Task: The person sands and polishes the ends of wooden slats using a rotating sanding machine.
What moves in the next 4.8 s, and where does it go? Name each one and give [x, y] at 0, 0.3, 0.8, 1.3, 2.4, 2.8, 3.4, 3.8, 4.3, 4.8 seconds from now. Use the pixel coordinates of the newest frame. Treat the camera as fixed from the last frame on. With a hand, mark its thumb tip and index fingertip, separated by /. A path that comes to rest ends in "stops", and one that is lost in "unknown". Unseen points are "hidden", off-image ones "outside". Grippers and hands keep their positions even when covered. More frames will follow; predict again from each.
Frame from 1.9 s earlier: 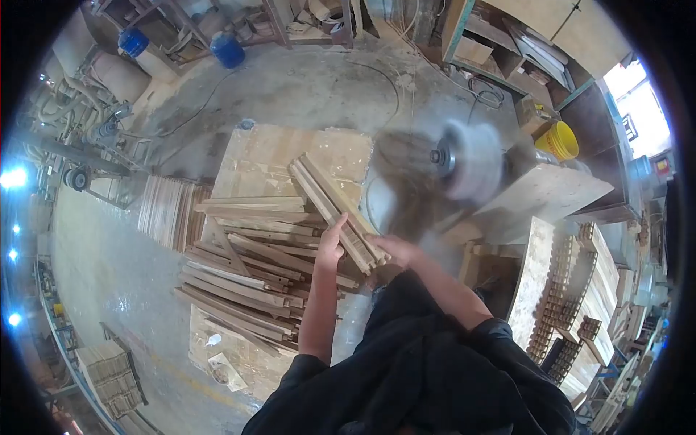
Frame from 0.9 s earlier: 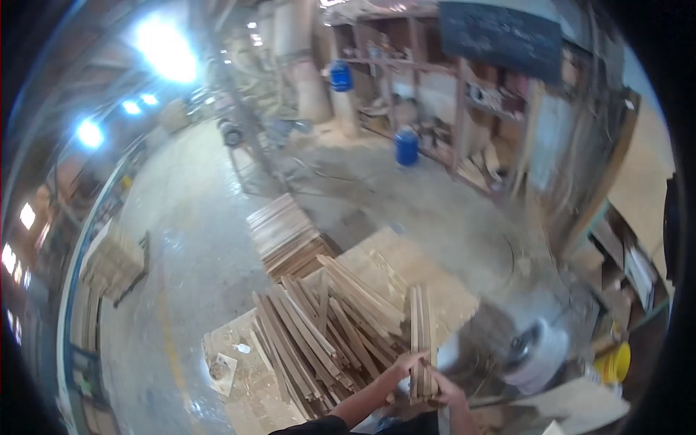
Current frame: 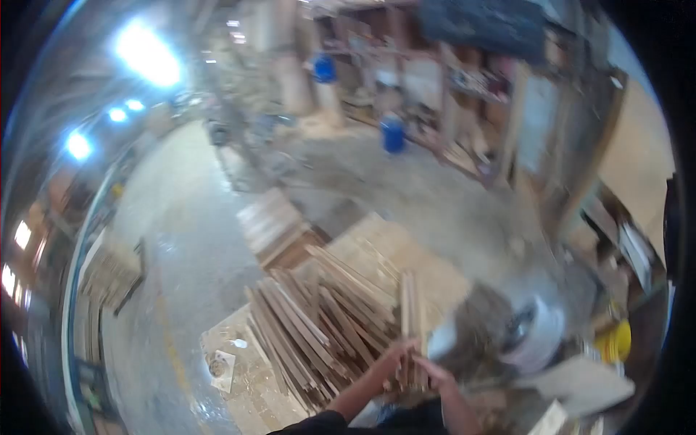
bundle of wooden slats: [413, 330] [446, 328] [549, 356] [531, 360] [499, 384] [511, 383] [512, 392] [541, 344] [510, 387] [547, 348]
left hand: [414, 340]/[417, 340] [449, 347]/[449, 345] [547, 377]/[556, 350] [538, 379]/[550, 354] unknown
right hand: [414, 356]/[404, 359] [439, 370]/[429, 369] [525, 381]/[515, 376] [502, 395]/[497, 391] [472, 422]/[464, 425] [482, 417]/[475, 415] [489, 420]/[474, 418] [527, 374]/[518, 378] [483, 427]/[472, 429] [535, 372]/[517, 373]

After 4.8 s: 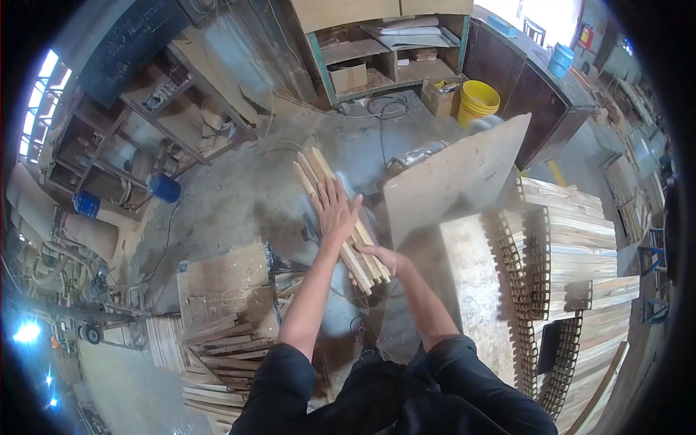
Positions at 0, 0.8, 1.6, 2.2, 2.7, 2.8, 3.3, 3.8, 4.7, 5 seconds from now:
bundle of wooden slats: [341, 220] [356, 247] [370, 279] [354, 242] [373, 278] [366, 264] [366, 267] [346, 221] [350, 228] [360, 260]
left hand: [359, 198]/[333, 177] [372, 236]/[349, 214] [390, 272]/[367, 249] [382, 232]/[352, 207] [390, 267]/[367, 243] [382, 251]/[358, 230] [384, 261]/[359, 238] [357, 204]/[334, 185] [365, 216]/[338, 197] [391, 265]/[359, 243]
right hand: [359, 246]/[348, 264] [367, 291]/[372, 289] [379, 321]/[383, 317] [371, 276]/[358, 293] [385, 314]/[371, 319] [379, 304]/[371, 305] [374, 306]/[379, 306] [355, 250]/[345, 262] [363, 266]/[371, 268] [379, 306]/[385, 314]

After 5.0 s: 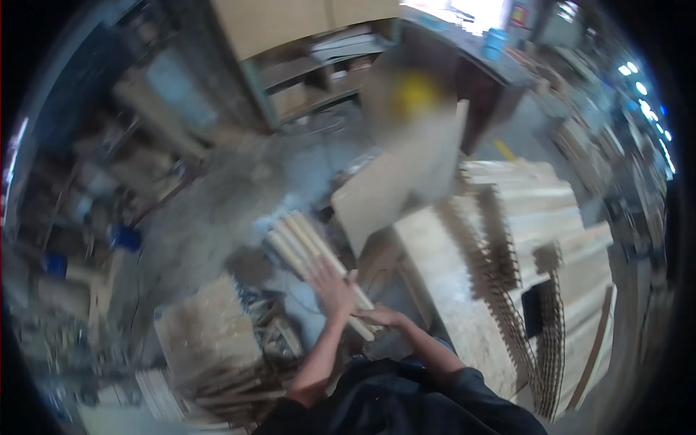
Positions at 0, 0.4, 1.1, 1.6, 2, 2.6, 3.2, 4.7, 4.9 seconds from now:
bundle of wooden slats: [324, 273] [331, 284] [301, 239] [321, 270] [347, 285] [482, 196] [416, 231] [309, 250] [306, 245]
left hand: [354, 271]/[319, 256] [364, 285]/[331, 268] [324, 224]/[294, 204] [350, 259]/[319, 237] [344, 322]/[366, 273] [478, 265]/[479, 213] [436, 282]/[420, 247] [294, 210]/[273, 196] [294, 202]/[271, 193]
right hand: [353, 312]/[361, 319] [363, 322]/[376, 330] [323, 265]/[317, 285] [346, 299]/[337, 319] [372, 316]/[361, 333] [493, 339]/[462, 328] [409, 313]/[431, 283] [325, 285]/[330, 282] [321, 278]/[328, 278]

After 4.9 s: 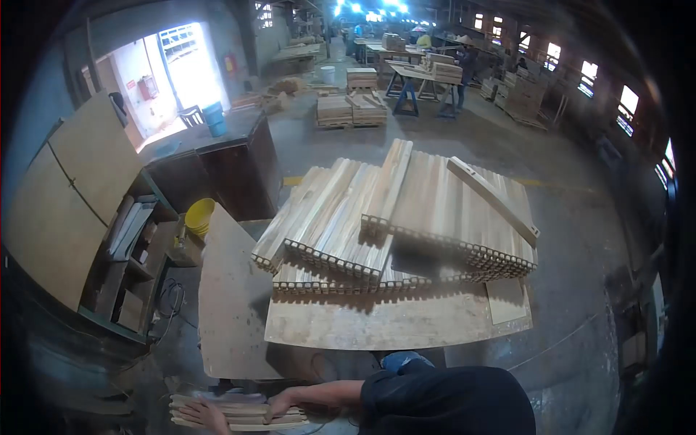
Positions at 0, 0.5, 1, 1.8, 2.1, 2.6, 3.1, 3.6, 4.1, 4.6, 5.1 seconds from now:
bundle of wooden slats: [237, 414] [277, 414] [239, 418] [263, 419] [256, 419] [243, 416] [275, 420] [244, 422] [267, 419] [239, 417] [278, 423]
left hand: [199, 397]/[183, 404] [259, 399]/[233, 411] [218, 398]/[196, 407] [250, 401]/[223, 410] [234, 398]/[207, 407] [213, 394]/[191, 401] [254, 397]/[226, 405] [215, 404]/[197, 411] [242, 397]/[214, 404] [213, 396]/[194, 405] [258, 404]/[231, 410]
right hand: [266, 425]/[273, 417] [315, 418]/[330, 413] [275, 421]/[296, 412] [306, 421]/[328, 413] [292, 418]/[304, 427] [272, 415]/[286, 432] [315, 417]/[330, 431] [276, 425]/[287, 418] [299, 417]/[314, 425] [267, 419]/[279, 416] [316, 421]/[316, 426]

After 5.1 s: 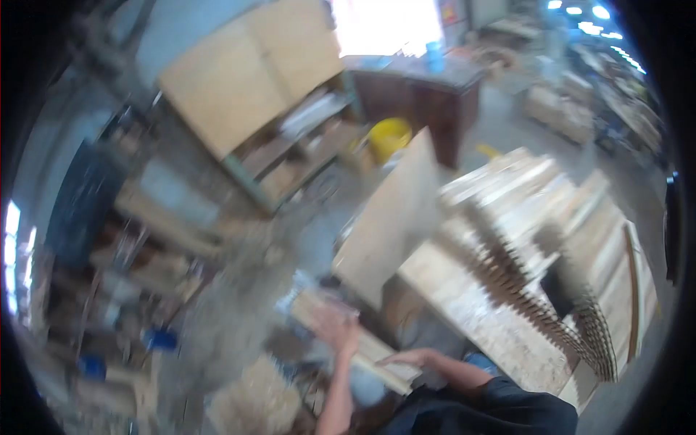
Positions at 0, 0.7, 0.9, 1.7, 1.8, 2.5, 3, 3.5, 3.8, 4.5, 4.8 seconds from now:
bundle of wooden slats: [352, 343] [367, 341] [389, 352] [474, 311] [473, 310] [480, 316] [483, 319] [484, 318] [485, 329] [556, 164] [560, 182]
left hand: [352, 316]/[324, 306] [344, 345]/[320, 341] [348, 344]/[365, 328] [416, 254]/[438, 257] [424, 253]/[436, 258] [421, 262]/[431, 262] [438, 274]/[436, 262] [470, 327]/[490, 311] [466, 346]/[482, 323] [564, 160]/[556, 156] [567, 175]/[561, 179]
right hand: [383, 364]/[376, 367] [391, 356]/[388, 367] [415, 367]/[408, 374] [496, 353]/[519, 328] [495, 351]/[518, 327] [528, 350]/[542, 341] [540, 348]/[546, 341] [550, 357]/[558, 355] [548, 353]/[558, 352] stops

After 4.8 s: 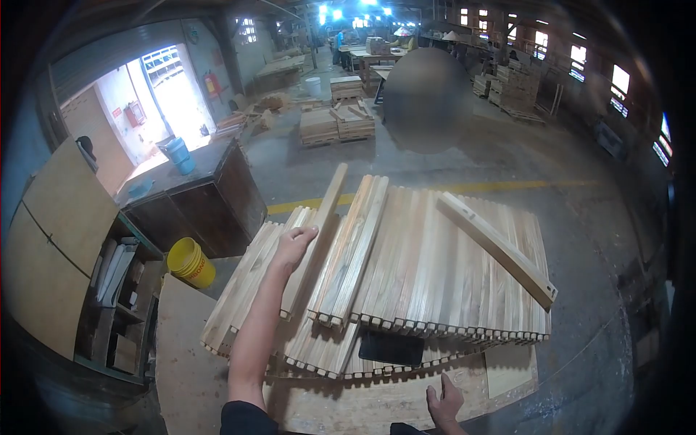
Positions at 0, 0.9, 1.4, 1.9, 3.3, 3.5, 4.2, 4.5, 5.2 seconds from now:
bundle of wooden slats: [312, 241] [324, 257] [321, 259] [312, 260] [336, 241] [339, 239] [281, 406] hidden hidden
left hand: [315, 230]/[314, 234] [334, 230]/[334, 237] [302, 244]/[324, 248] [269, 283]/[310, 271] [357, 273]/[316, 234] [362, 282]/[324, 236] outside unknown
right hand: [429, 390]/[445, 377] [430, 389]/[444, 377] [429, 389]/[442, 375] [429, 388]/[440, 376] [428, 391]/[443, 378] [428, 391]/[443, 379] [402, 417]/[414, 400] outside unknown

